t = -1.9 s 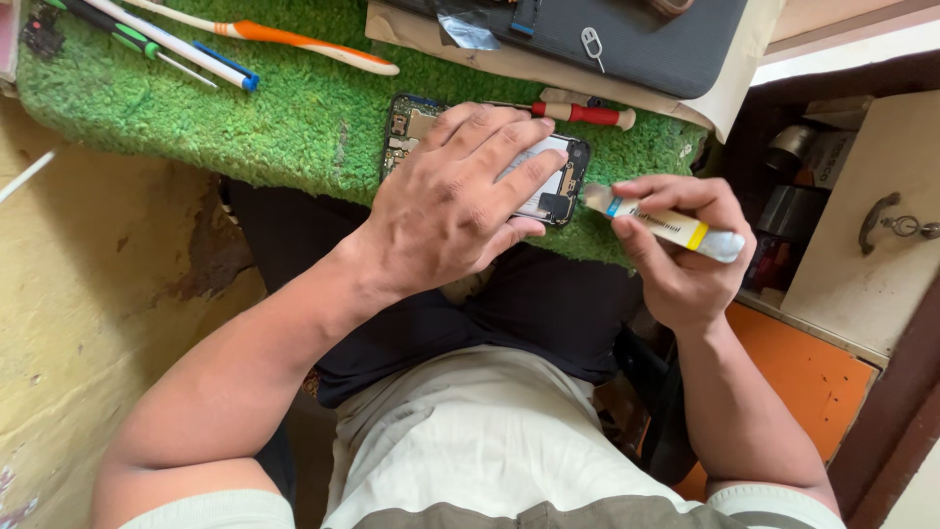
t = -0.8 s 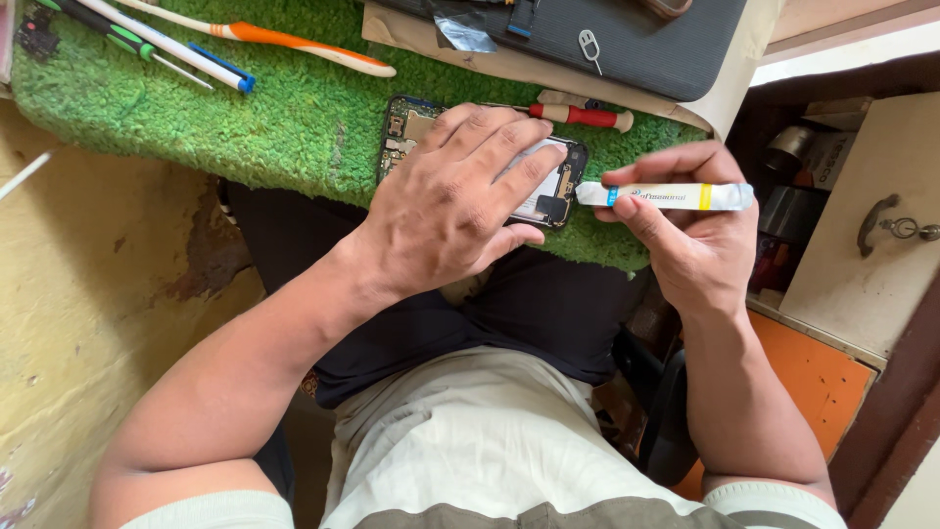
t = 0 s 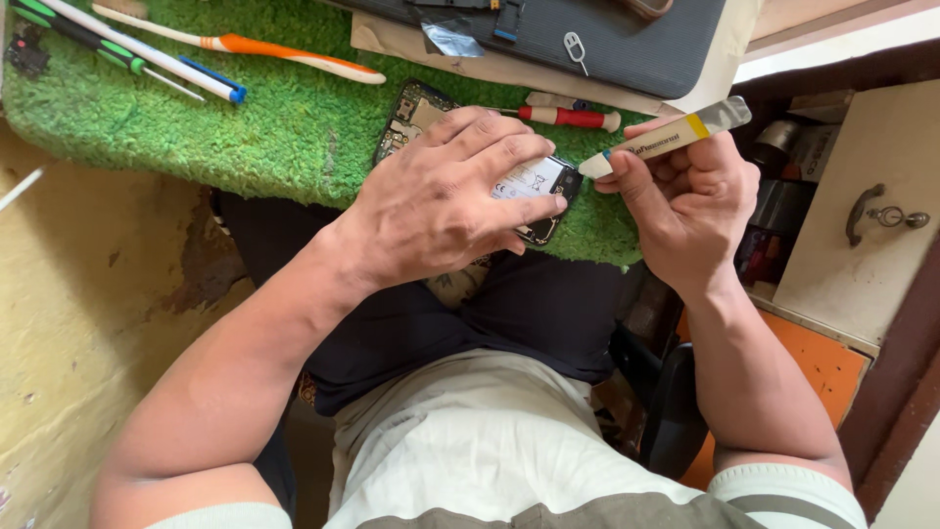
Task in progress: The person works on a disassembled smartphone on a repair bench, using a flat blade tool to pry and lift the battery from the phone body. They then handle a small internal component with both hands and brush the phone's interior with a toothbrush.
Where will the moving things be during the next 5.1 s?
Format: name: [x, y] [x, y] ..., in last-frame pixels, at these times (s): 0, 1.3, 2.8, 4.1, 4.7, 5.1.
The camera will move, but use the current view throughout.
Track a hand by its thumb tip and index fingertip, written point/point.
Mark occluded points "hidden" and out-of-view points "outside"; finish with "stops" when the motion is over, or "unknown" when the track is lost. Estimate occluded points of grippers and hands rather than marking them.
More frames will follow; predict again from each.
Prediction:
flat metal pry tool with yellow stripe: [665, 138] outside outside [365, 120] [327, 112] [359, 152]
opened smartphone: [479, 163] outside outside [156, 35] [146, 28] [164, 48]
left hand: [513, 251]/[557, 207] [118, 99]/[134, 25] [66, 130]/[71, 74] [213, 140]/[225, 89] [201, 132]/[211, 80] [218, 156]/[228, 71]
right hand: [622, 156]/[639, 132] outside [179, 3]/outside [334, 121]/[343, 111] [298, 110]/[300, 95] [331, 136]/[326, 134]

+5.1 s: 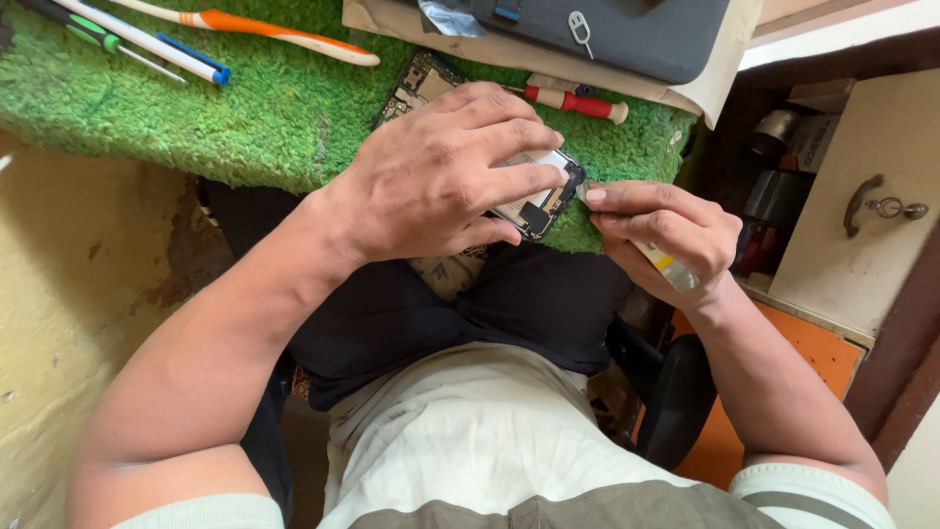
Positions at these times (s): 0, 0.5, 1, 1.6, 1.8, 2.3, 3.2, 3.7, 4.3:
flat metal pry tool with yellow stripe: [640, 240] [663, 264] [610, 266] [575, 302] [588, 317] [595, 324] [610, 324] [660, 301] [660, 282]
opened smartphone: [479, 145] [488, 173] [456, 169] [457, 194] [476, 209] [491, 219] [494, 229] [511, 230] [511, 230]
small black phone speaker module: [552, 201] [552, 201] [552, 201] [552, 201] [552, 201] [556, 223] [534, 199] [522, 185] [525, 194]
left hand: [501, 242]/[556, 174] [514, 266]/[567, 194] [486, 257]/[527, 188] [487, 280]/[527, 214] [504, 291]/[544, 229] [536, 305]/[581, 226] [546, 308]/[550, 299] [508, 274]/[521, 273] [529, 287]/[523, 252]
right hand: [596, 217]/[609, 222] [606, 248]/[630, 244] [557, 258]/[574, 248] [562, 273]/[535, 271] [570, 279]/[553, 281] [576, 288]/[564, 293] [586, 292]/[578, 300] [622, 267]/[637, 271] [628, 258]/[640, 252]

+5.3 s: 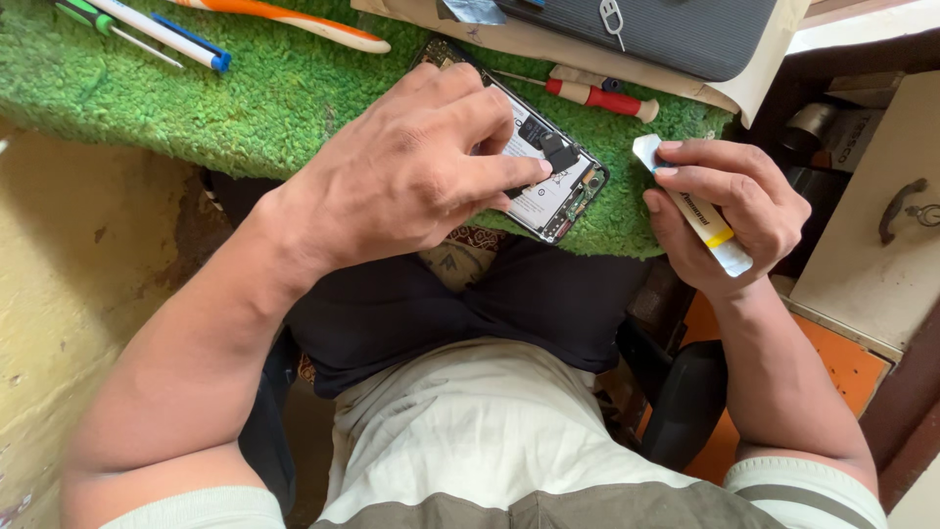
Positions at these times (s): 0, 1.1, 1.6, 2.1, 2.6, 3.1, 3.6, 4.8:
flat metal pry tool with yellow stripe: [692, 206] [627, 285] [615, 286] [607, 283] [588, 283] [555, 283] [538, 276] [541, 273]
opened smartphone: [498, 143] [492, 137] [492, 137] [487, 130] [475, 123] [463, 113] stops
small black phone speaker module: [548, 145] [530, 151] [515, 169] [513, 164] [502, 161] [488, 155] hidden hidden
left hand: [501, 199]/[537, 172] [527, 236]/[533, 183] [525, 219]/[522, 195] [516, 198]/[522, 186] [501, 193]/[504, 181] [484, 180]/[483, 175] [478, 181]/[454, 181] [475, 190]/[457, 182]
right hand: [649, 182]/[669, 169] [580, 259]/[587, 244] [579, 253]/[576, 245] [576, 245]/[572, 240] [562, 243]/[561, 236] [548, 239]/[537, 237] [533, 240]/[523, 231] [533, 247]/[527, 235]

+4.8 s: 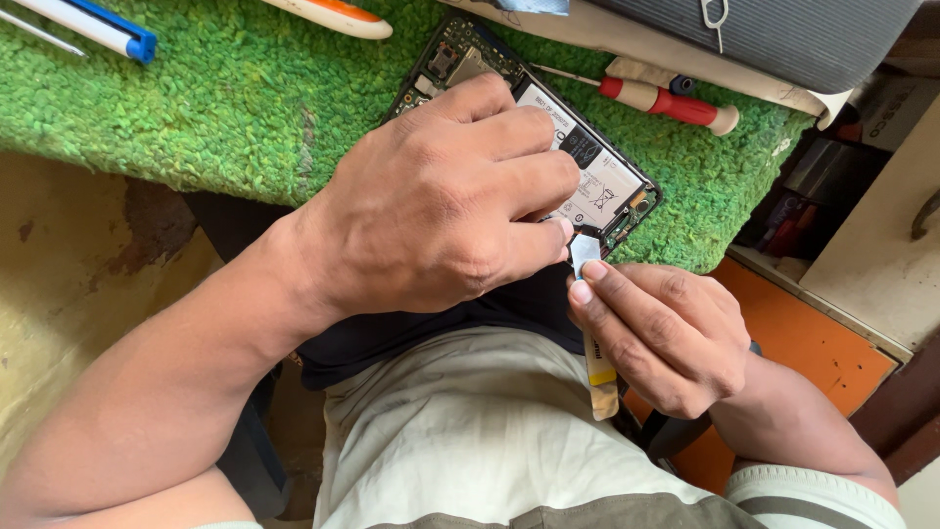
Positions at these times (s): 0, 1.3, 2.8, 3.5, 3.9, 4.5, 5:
flat metal pry tool with yellow stripe: [595, 328] [598, 330] [624, 334] stops
left hand: [536, 248]/[513, 236] [534, 250]/[507, 238] [539, 248]/[538, 231] [545, 234]/[550, 219] [540, 233]/[545, 222] stops
right hand: [582, 289]/[582, 284] [581, 287]/[583, 286] [592, 287]/[598, 285] stops

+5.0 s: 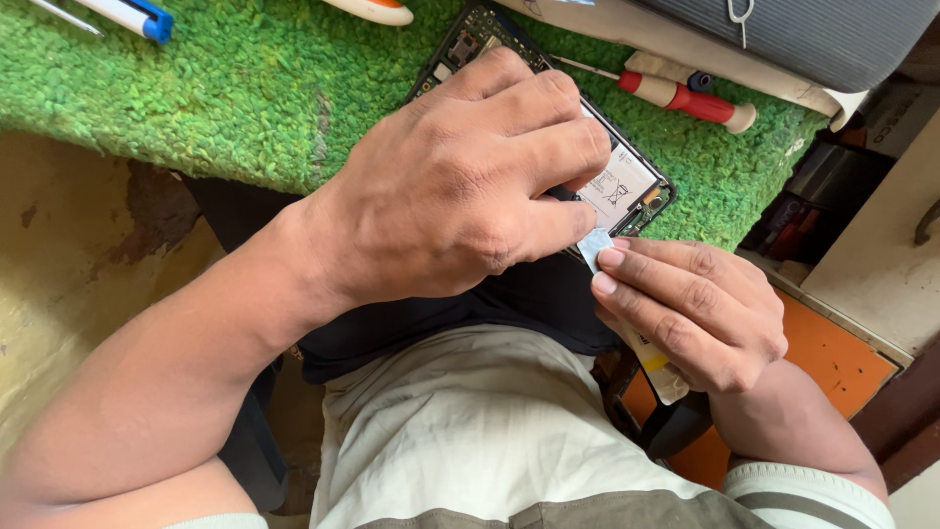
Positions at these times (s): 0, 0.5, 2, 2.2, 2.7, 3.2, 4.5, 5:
flat metal pry tool with yellow stripe: [633, 317] [632, 318] [632, 321] [632, 322] [621, 323] [650, 332] [677, 307] [688, 334]
opened smartphone: [533, 134] [531, 134] [528, 133] [529, 134] [528, 133] [523, 136] [507, 133] [515, 149]
left hand: [548, 219]/[548, 208] [547, 220]/[552, 206] [542, 217]/[539, 207] [542, 217]/[539, 207] [539, 220]/[539, 206] [543, 224]/[538, 211] [533, 216]/[540, 205] [553, 290]/[591, 258]
right hand: [598, 283]/[607, 273] [590, 280]/[599, 271] [589, 285]/[601, 271] [590, 285]/[602, 270] [589, 280]/[595, 279] [600, 290]/[616, 284] [629, 265]/[655, 267] [637, 292]/[665, 283]

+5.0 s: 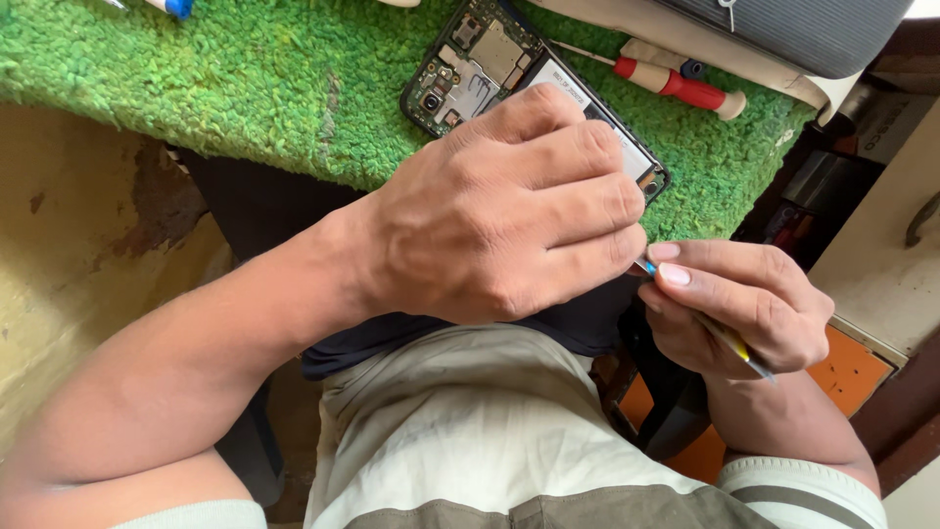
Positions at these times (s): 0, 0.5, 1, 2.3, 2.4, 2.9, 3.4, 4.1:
flat metal pry tool with yellow stripe: [696, 313] [753, 276] [746, 291] [723, 304] [726, 305] [729, 299] [733, 292] [741, 290]
left hand: [571, 260]/[608, 228] [562, 216]/[597, 165] [602, 237]/[617, 214] [600, 250]/[617, 237] [601, 239]/[608, 235] [619, 249]/[616, 238] [609, 250]/[607, 234] [607, 238]/[589, 220]
right hand: [646, 273]/[674, 264] [719, 266]/[745, 238] [693, 271]/[720, 248] [661, 264]/[691, 252] [680, 278]/[700, 265] [678, 270]/[704, 253] [687, 272]/[703, 252] [702, 276]/[707, 249]

